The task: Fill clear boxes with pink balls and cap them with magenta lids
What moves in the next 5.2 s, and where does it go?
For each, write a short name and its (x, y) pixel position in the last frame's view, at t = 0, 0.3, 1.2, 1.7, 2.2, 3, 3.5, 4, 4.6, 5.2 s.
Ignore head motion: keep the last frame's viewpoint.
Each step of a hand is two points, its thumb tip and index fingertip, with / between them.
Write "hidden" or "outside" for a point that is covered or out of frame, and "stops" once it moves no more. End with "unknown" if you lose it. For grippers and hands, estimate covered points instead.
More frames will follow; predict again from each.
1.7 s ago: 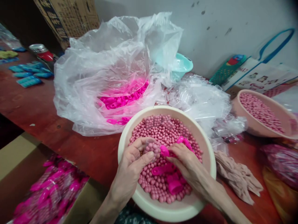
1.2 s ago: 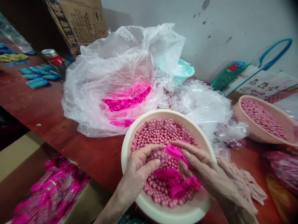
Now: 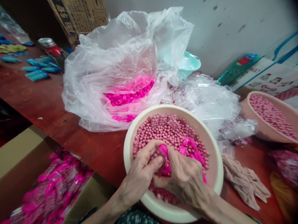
magenta lid: (163, 151) (162, 145) (160, 150) (163, 149) (163, 148) (160, 147) hidden hidden hidden hidden
clear box of pink balls: hidden hidden hidden hidden hidden hidden hidden (173, 121) (167, 152) (165, 154)
magenta lid: hidden hidden hidden hidden hidden hidden (184, 149) (184, 149) (184, 151) (177, 142)
left hand: (162, 156)/(165, 141) (160, 151)/(160, 135) (163, 155)/(166, 142) (164, 153)/(166, 138) (163, 152)/(163, 138) (167, 150)/(166, 143) unknown
right hand: (165, 164)/(162, 154) (166, 160)/(171, 136) (172, 161)/(164, 162) (168, 149)/(161, 151) (156, 171)/(161, 154) (156, 173)/(154, 154) (196, 131)/(192, 129) (177, 128)/(178, 126) (192, 151)/(182, 150) (182, 147)/(180, 144)

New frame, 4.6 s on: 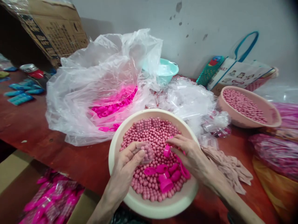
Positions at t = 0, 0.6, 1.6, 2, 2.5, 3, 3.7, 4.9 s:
clear box of pink balls: (147, 154) (147, 155) (144, 162) (143, 165) (144, 162) (144, 163) (140, 164) (136, 166)
magenta lid: (168, 150) (161, 143) (148, 150) (146, 152) (151, 153) (149, 153) (143, 153) (135, 153)
left hand: (146, 149)/(148, 145) (147, 155)/(150, 150) (144, 154)/(145, 143) (144, 154)/(146, 144) (144, 160)/(145, 142) (143, 160)/(143, 143) (141, 155)/(145, 146) (142, 159)/(139, 146)
right hand: (171, 149)/(164, 149) (163, 146)/(161, 144) (143, 173)/(147, 155) (144, 172)/(146, 159) (151, 159)/(148, 142) (143, 177)/(145, 145) (135, 170)/(139, 159) (129, 169)/(139, 166)

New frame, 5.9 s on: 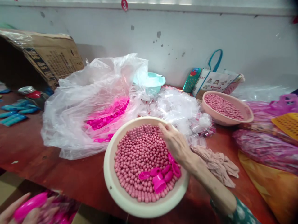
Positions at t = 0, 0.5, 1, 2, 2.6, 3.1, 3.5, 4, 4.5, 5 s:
clear box of pink balls: hidden (158, 139) (143, 160) (143, 166) (142, 174) (145, 167) (144, 162) (142, 160) (141, 163) (142, 164)
magenta lid: hidden (168, 153) (164, 150) (148, 156) (144, 160) (147, 156) (154, 148) (154, 155) (143, 152) (146, 155)
right hand: (162, 137)/(157, 132) (159, 136)/(159, 141) (166, 149)/(167, 151) (152, 159)/(152, 154) (156, 164)/(147, 163) (156, 153)/(153, 154) (160, 147)/(154, 147) (162, 159)/(154, 152) (143, 157)/(141, 156) (152, 158)/(144, 152)

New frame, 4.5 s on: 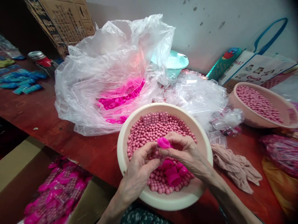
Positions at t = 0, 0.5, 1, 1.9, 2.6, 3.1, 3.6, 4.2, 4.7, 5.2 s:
clear box of pink balls: (158, 154) (159, 156) (160, 159) (156, 161) (158, 160) (156, 159) (157, 158) (154, 161) hidden hidden
magenta lid: (163, 143) (164, 146) (165, 149) (161, 152) (163, 150) (159, 149) (159, 146) (155, 149) hidden hidden
clear box of pink balls: (163, 117) (163, 117) (163, 117) (163, 117) (163, 117) (163, 117) (163, 117) (163, 117) (163, 117) (167, 123)
left hand: (162, 158)/(167, 144) (163, 157)/(165, 145) (164, 159)/(166, 148) (161, 158)/(163, 145) (162, 156)/(161, 142) (159, 157)/(160, 142) (159, 152)/(159, 139) (156, 154)/(159, 146) unknown
right hand: (163, 149)/(160, 147) (172, 151)/(163, 143) (182, 161)/(170, 150) (159, 167)/(164, 146) (179, 145)/(179, 141) (167, 166)/(158, 155) (156, 166)/(156, 147) (150, 166)/(154, 156) (171, 121)/(168, 113) (170, 119)/(172, 124)

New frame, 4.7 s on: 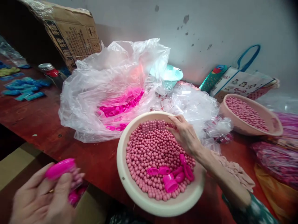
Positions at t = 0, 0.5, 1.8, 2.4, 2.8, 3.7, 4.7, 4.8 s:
clear box of pink balls: (161, 125) (164, 130) (157, 165) (151, 151) (149, 150) (151, 157) (150, 159) (150, 160)
magenta lid: (158, 170) (158, 170) (158, 170) (158, 170) (158, 167) (156, 153) (153, 151) (153, 151)
right hand: (168, 129)/(165, 121) (167, 127)/(169, 131) (164, 174)/(166, 172) (170, 172)/(163, 170) (164, 166)/(161, 171) (162, 153)/(162, 156) (154, 168)/(156, 157) (147, 173)/(155, 161)

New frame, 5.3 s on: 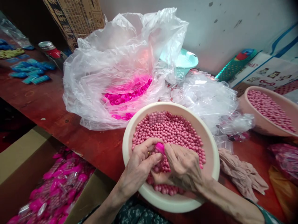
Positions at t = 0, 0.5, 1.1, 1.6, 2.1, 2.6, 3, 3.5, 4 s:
clear box of pink balls: (157, 160) (157, 153) (157, 162) (97, 166) hidden hidden hidden hidden hidden
magenta lid: (160, 147) (163, 143) (159, 149) (90, 150) hidden hidden hidden hidden hidden
clear box of pink balls: (161, 117) (161, 117) (161, 117) (161, 117) (162, 118) (166, 151) (162, 151) (165, 152) (164, 152)
magenta lid: hidden hidden hidden hidden (199, 169) (199, 169) (192, 159) (182, 152) (173, 147)
left hand: (162, 153)/(166, 142) (162, 150)/(163, 134) (162, 151)/(161, 144) (101, 153)/(90, 144) unknown
right hand: (173, 161)/(169, 164) (171, 147)/(167, 142) (156, 163)/(156, 150) (161, 144)/(164, 123) (170, 118)/(166, 119) (175, 144)/(178, 148) (197, 166)/(191, 158) (185, 153)/(180, 148) (178, 149)/(173, 140)

